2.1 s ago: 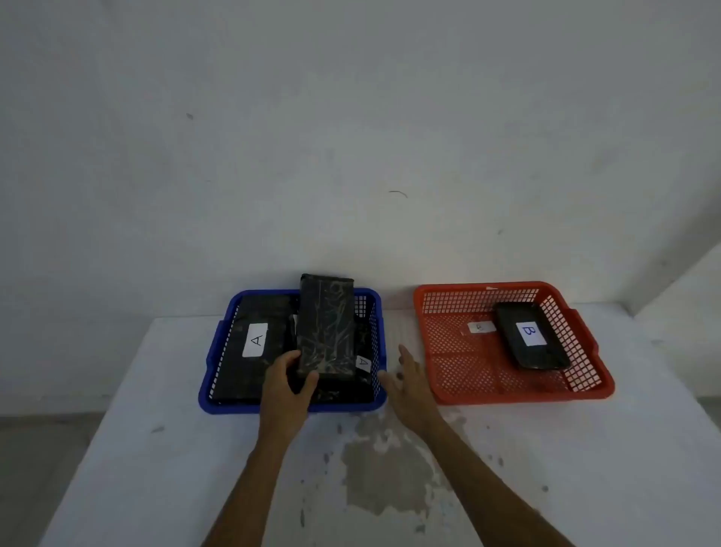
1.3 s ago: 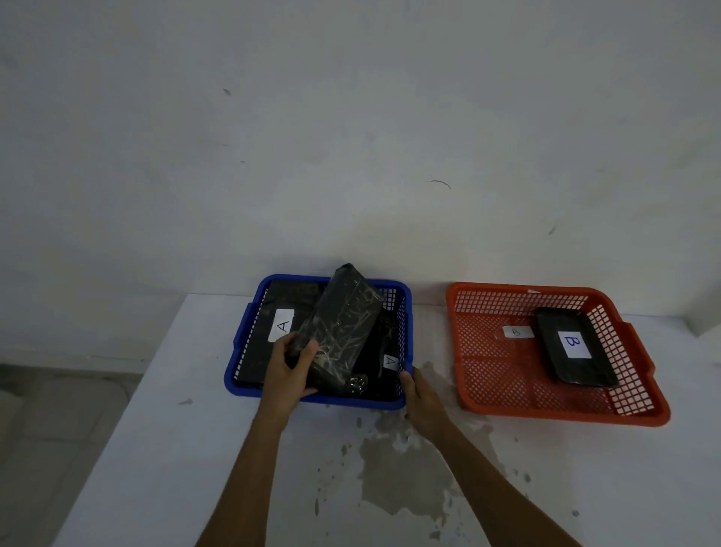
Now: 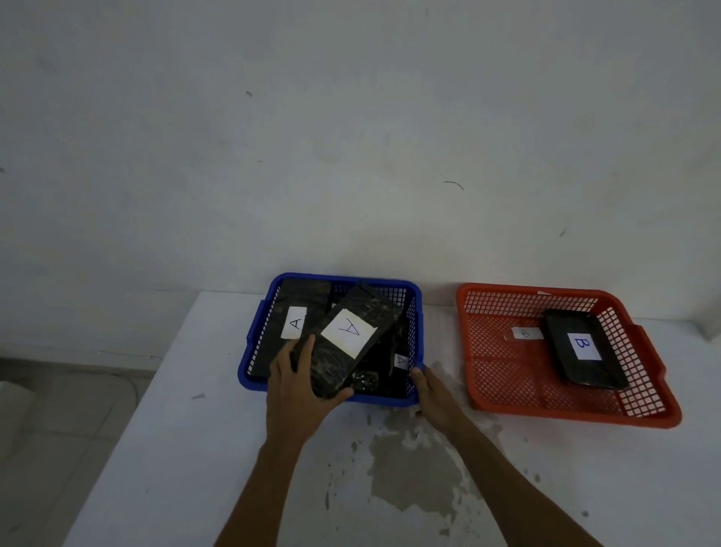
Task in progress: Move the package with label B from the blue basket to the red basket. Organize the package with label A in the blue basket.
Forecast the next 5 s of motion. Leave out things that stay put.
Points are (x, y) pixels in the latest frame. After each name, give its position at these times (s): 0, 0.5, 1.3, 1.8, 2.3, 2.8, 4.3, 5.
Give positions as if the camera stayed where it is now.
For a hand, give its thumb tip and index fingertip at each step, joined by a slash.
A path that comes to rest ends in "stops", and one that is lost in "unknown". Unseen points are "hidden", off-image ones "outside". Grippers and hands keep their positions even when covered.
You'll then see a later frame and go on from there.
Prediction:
large black package labeled A: (348, 336) (271, 322) (275, 324) (267, 326) stops
slim black package with wraparound B label: (338, 321) (338, 321) (338, 318) (393, 323) (483, 373) stops
small shiny package with bold A label: (364, 381) (364, 381) (364, 381) (364, 381) (364, 381) (364, 381) (360, 372) (372, 351)
left hand: (354, 391)/(311, 338) (290, 363)/(239, 342) (286, 355)/(244, 337) (341, 353)/(329, 338) (396, 370)/(380, 351) (362, 379)/(354, 342) (350, 371)/(341, 367) (357, 353)/(346, 340)
right hand: (414, 364)/(406, 362) (414, 366)/(405, 365) (338, 323)/(349, 337) (397, 334)/(397, 331) (483, 381)/(494, 385) (456, 367)/(464, 348) (382, 367)/(383, 360) (392, 360)/(396, 362)

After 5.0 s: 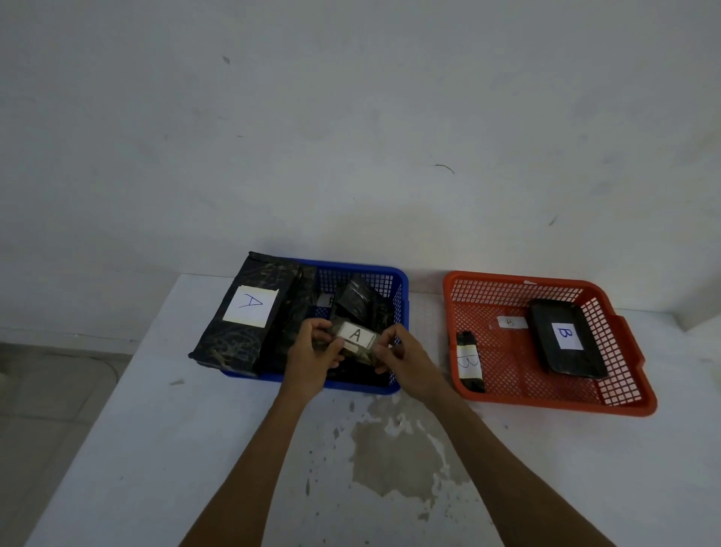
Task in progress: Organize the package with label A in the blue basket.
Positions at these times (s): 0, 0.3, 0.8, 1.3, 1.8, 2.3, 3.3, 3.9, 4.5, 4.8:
small shiny package with bold A label: (356, 338) (358, 344) (395, 320) (386, 342) hidden hidden hidden hidden hidden hidden
small olive-black package with faint A label: (339, 331) (338, 333) (338, 334) (339, 339) (353, 348) (359, 346) (386, 348) stops
left hand: (340, 340)/(330, 327) (339, 337)/(337, 326) (333, 355)/(329, 335) (331, 329)/(330, 329) (343, 331)/(349, 330) (344, 342)/(341, 329) (361, 335)/(355, 335) (351, 299)/(345, 297) (339, 302)/(341, 298) (346, 322)/(327, 295)
right hand: (375, 348)/(380, 349) (377, 351)/(381, 339) (405, 329)/(414, 332) (384, 347)/(399, 348) (371, 324)/(366, 337) (377, 339)/(382, 324) (399, 332)/(406, 322) (392, 325)/(392, 326) (393, 302)/(391, 305) (384, 311)/(380, 307)

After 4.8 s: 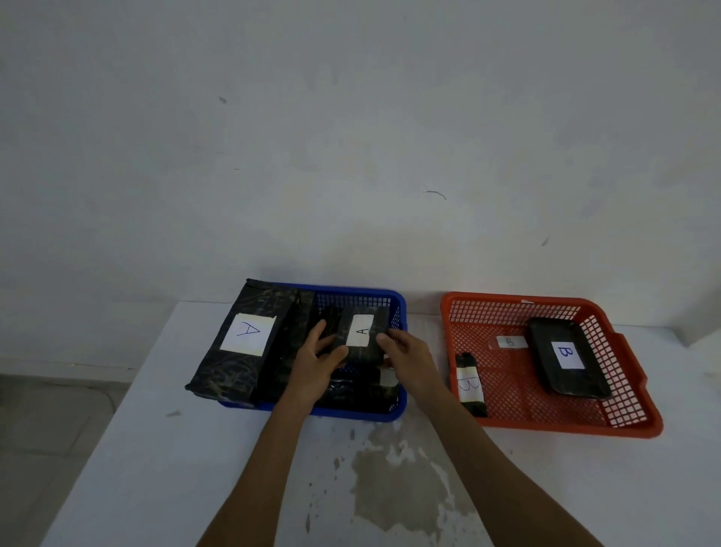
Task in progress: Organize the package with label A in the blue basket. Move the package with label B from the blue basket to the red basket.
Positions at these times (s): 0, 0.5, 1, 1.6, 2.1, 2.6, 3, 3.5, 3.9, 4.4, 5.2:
small olive-black package with faint A label: (385, 379) (385, 379) (385, 379) (385, 379) (385, 379) (385, 379) (385, 379) (387, 367) (388, 357) (384, 355) (341, 352)
flat black package labeled A: (363, 333) (395, 336) (397, 334) (398, 334) (397, 334) (339, 334) (332, 346) stops
long black box labeled B: (328, 319) (328, 319) (337, 335) (321, 313) (308, 303) (261, 291) (262, 291) (335, 316) (453, 329) (491, 377) (492, 377)
left hand: (345, 347)/(324, 321) (340, 353)/(342, 339) (345, 357)/(324, 342) (306, 329)/(310, 316) (296, 314)/(313, 313) (253, 309)/(251, 302) (254, 308)/(252, 301) (323, 331)/(327, 321) (385, 350)/(380, 333) (387, 364)/(374, 348) (337, 363)/(330, 354)
right hand: (382, 336)/(378, 331) (414, 345)/(415, 332) (416, 342)/(417, 331) (418, 341)/(419, 331) (415, 341)/(418, 331) (350, 334)/(353, 333) (344, 353)/(350, 350) (352, 319)/(346, 324) (463, 346)/(466, 330) (499, 388)/(504, 381) (426, 364)/(436, 347)

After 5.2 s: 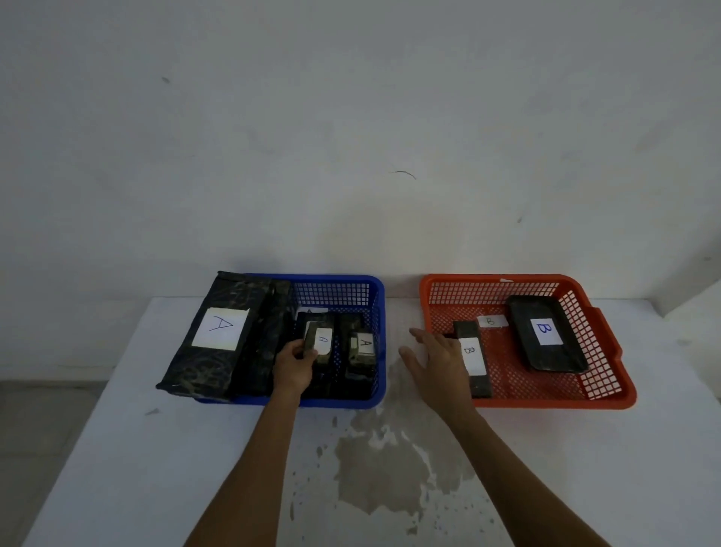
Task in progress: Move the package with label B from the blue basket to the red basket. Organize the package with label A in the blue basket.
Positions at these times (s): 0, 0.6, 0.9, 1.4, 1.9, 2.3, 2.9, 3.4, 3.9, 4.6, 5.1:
small shiny package with bold A label: (363, 348) (355, 345) (319, 333) (316, 332) (313, 335) stops
small black package with wide B label: hidden hidden (349, 329) (349, 329) (349, 329) (349, 329) (349, 329) (348, 326) (346, 319) (339, 328) (441, 335)
small black packet with square label: hidden hidden (359, 368) (359, 368) (355, 354) (353, 381) stops
left hand: (315, 352)/(309, 343) (350, 351)/(342, 346) (313, 342)/(308, 338) (326, 334)/(317, 323) (359, 353)/(346, 341) (312, 301)/(297, 288) (355, 318)/(348, 300) (357, 323)/(349, 311) (333, 309)/(331, 303) (332, 333)/(330, 314) (373, 346)/(366, 329)
right hand: (403, 349)/(413, 331) (374, 374)/(388, 370) (377, 371)/(383, 357) (377, 370)/(379, 359) (377, 345)/(380, 337) (376, 347)/(380, 337) (379, 350)/(382, 339) (379, 346)/(383, 339) (379, 346)/(380, 340) (384, 339)/(384, 336) (453, 339)/(466, 336)

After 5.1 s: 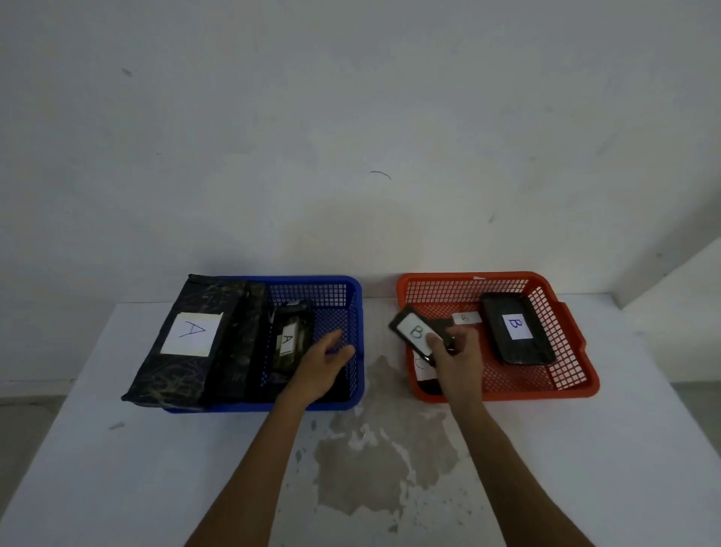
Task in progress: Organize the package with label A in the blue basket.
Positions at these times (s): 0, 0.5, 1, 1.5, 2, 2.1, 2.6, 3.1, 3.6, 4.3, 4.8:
small black package with wide B label: (419, 334) (428, 363) (424, 365) (424, 365) (424, 365) (424, 365) (424, 365) hidden hidden hidden hidden
small black packet with square label: (333, 383) (333, 383) (324, 376) (330, 375) (318, 363) (318, 363) (435, 348) (434, 355) stops
chunky black package labeled B: hidden hidden hidden hidden hidden hidden hidden (288, 387) (283, 387) (290, 367) (307, 358)
left hand: (352, 347)/(345, 330) (338, 362)/(341, 348) (282, 360)/(280, 340) (261, 363)/(263, 350) (306, 358)/(310, 346) (307, 358)/(312, 346) (315, 366)/(319, 356) (253, 343)/(254, 332) (238, 359)/(217, 335) (281, 380)/(277, 352) (294, 353)/(296, 353)
right hand: (431, 337)/(443, 334) (437, 361)/(452, 367) (305, 377)/(309, 356) (319, 382)/(322, 362) (332, 366)/(334, 360) (332, 360)/(335, 348) (447, 344)/(451, 332) (361, 349)/(362, 339) (289, 378)/(309, 369) (303, 349)/(310, 355) (323, 350)/(323, 345)

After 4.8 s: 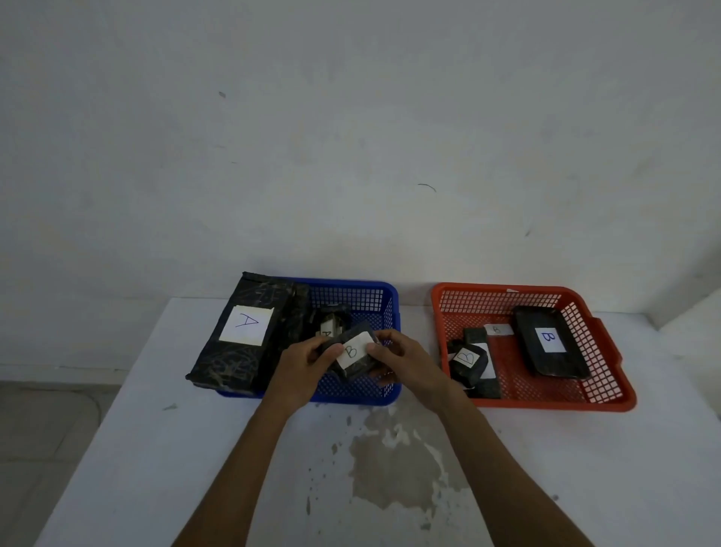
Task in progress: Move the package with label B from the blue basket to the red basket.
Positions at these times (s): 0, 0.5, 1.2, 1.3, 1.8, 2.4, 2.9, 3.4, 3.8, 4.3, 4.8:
small shiny package with bold A label: (330, 327) (330, 327) (330, 327) (330, 327) (330, 331) (367, 337) (404, 340) (375, 335) (374, 330) (374, 326) (369, 314)
small olive-black package with faint A label: hidden hidden hidden hidden hidden (351, 349) (370, 370) stops
chunky black package labeled B: (354, 351) (495, 353) (482, 355) (477, 353) stops
left hand: (340, 345)/(340, 346) (419, 352)/(392, 347) (371, 351)/(374, 345) (344, 341)/(349, 338) (309, 342)/(308, 326) (341, 344)/(351, 347) (361, 374)/(354, 379) (363, 332)/(365, 331) (367, 323)/(363, 320) (367, 318)/(365, 317) (290, 315)/(260, 291)
right hand: (368, 345)/(366, 341) (507, 360)/(518, 347) (493, 347)/(508, 339) (470, 334)/(478, 330) (322, 343)/(340, 339) (374, 348)/(382, 333) (411, 353)/(417, 347) (380, 348)/(385, 341) (397, 346)/(394, 340) (396, 349)/(391, 344) (355, 319)/(359, 311)

